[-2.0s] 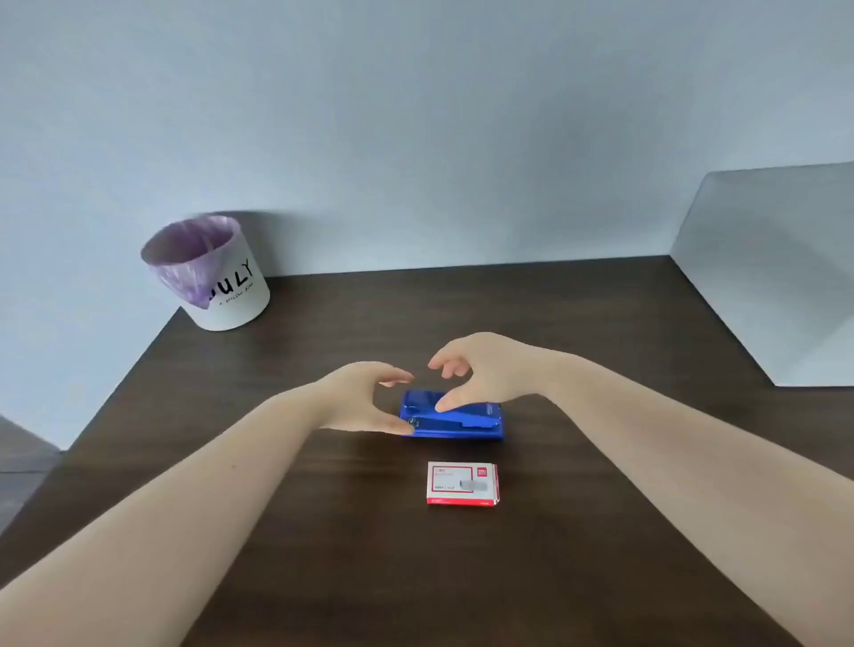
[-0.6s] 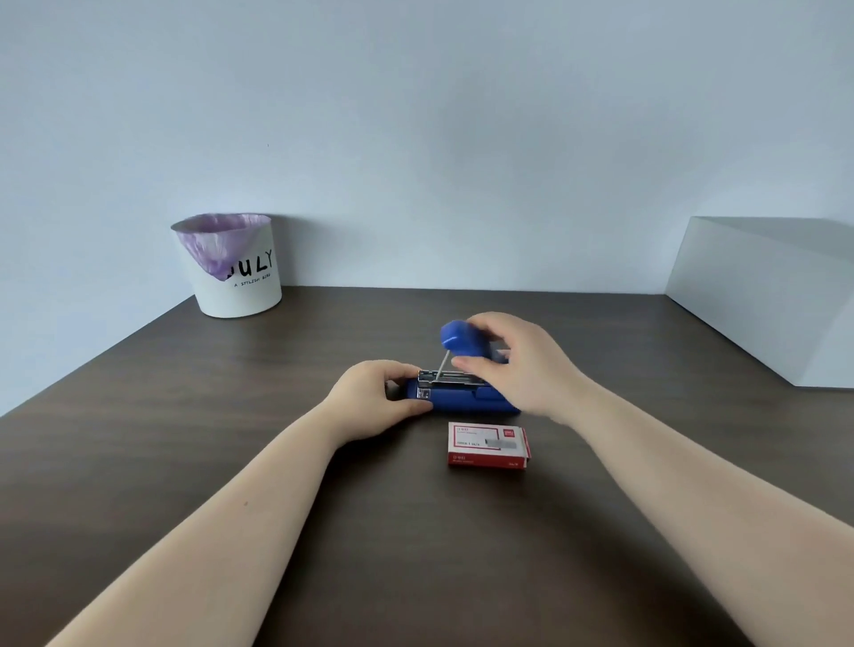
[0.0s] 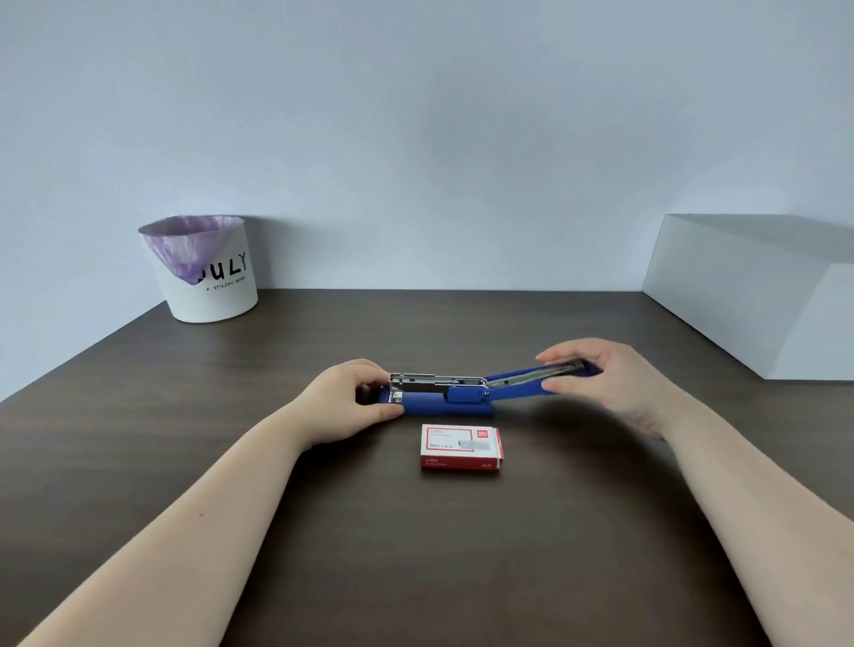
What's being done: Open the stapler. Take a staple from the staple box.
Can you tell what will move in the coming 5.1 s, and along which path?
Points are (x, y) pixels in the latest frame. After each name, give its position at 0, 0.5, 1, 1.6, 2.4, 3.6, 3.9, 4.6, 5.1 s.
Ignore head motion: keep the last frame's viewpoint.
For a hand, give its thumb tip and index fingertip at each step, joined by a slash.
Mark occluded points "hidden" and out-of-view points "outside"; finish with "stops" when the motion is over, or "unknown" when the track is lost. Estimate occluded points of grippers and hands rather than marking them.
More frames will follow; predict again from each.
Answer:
red and white staple box: (462, 447) (462, 447) (462, 447) (452, 437) (452, 414) (453, 428) (451, 427) (450, 442) (451, 443)
small silver strip of staples: hidden hidden hidden hidden hidden (497, 397) (521, 407) (483, 418) (482, 386)
left hand: (402, 408)/(399, 390) (400, 409)/(401, 384) (455, 476)/(451, 403) (441, 460)/(430, 425) (443, 433)/(438, 391) (438, 450)/(434, 412) (434, 451)/(434, 408) (452, 472)/(442, 424) (440, 409)/(425, 408)
right hand: (544, 390)/(538, 366) (531, 399)/(523, 367) (493, 466)/(480, 421) (511, 455)/(510, 428) (500, 440)/(497, 406) (501, 406)/(497, 399) (529, 415)/(523, 410) (483, 429)/(480, 417) (490, 389)/(478, 385)

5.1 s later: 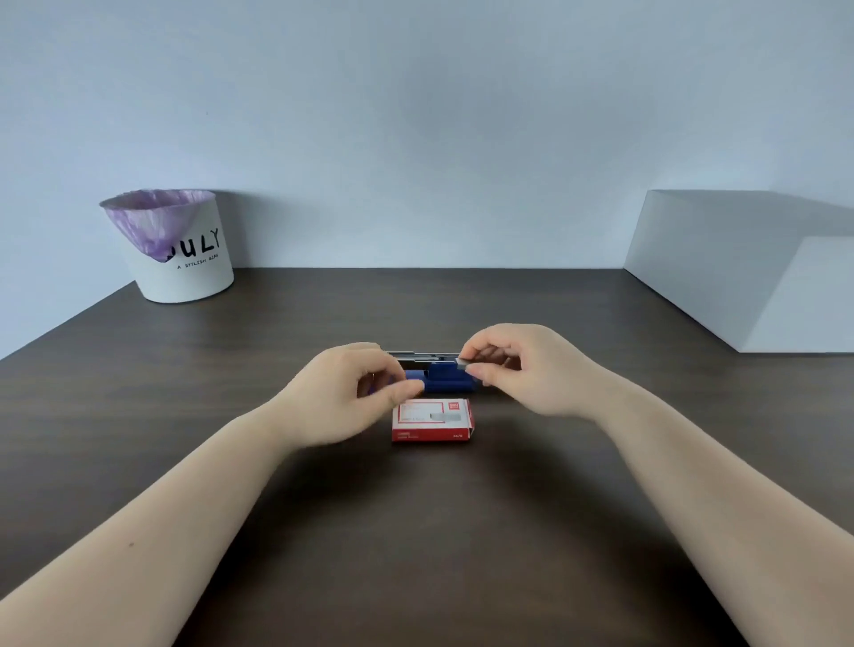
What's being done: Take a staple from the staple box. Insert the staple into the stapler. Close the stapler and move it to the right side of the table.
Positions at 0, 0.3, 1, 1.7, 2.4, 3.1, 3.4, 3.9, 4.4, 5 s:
blue stapler: (444, 374) (444, 374) (430, 372) (426, 373) (426, 373) (412, 377) (422, 372) (435, 372) (416, 366) (405, 367)
small silver strip of staples: (463, 362) (441, 325) (426, 345) (422, 354) hidden hidden hidden hidden hidden hidden
left hand: (420, 385)/(406, 385) (363, 344)/(367, 350) (384, 381)/(384, 349) (385, 382)/(384, 356) (383, 383)/(383, 358) (383, 383)/(383, 358) (384, 383)/(386, 357) (383, 385)/(383, 364) (383, 388)/(377, 365) (382, 387)/(375, 357)
right hand: (471, 365)/(459, 361) (445, 322)/(436, 322) (431, 343)/(423, 343) (425, 349)/(417, 349) (452, 342)/(448, 357) (416, 346)/(397, 357) (431, 375)/(424, 339) (487, 376)/(498, 347) (393, 337)/(387, 293) (424, 366)/(415, 322)

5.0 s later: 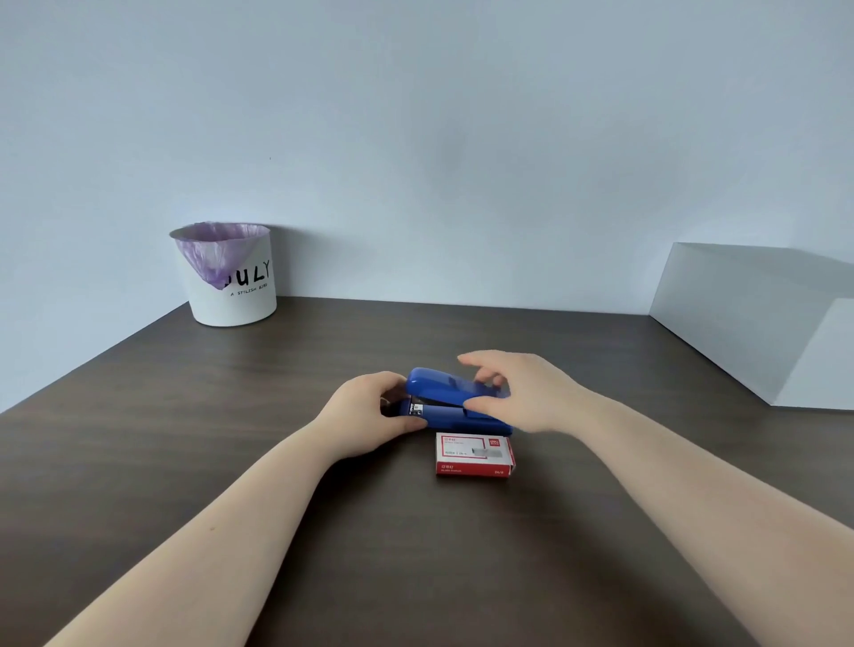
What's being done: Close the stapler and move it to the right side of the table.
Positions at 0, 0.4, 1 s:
blue stapler: (452, 402) (461, 401) (590, 373)
left hand: (424, 420)/(416, 390) (429, 426)/(422, 377) (536, 349)/(526, 360)
right hand: (466, 401)/(457, 358) (489, 411)/(493, 400) (616, 387)/(626, 388)

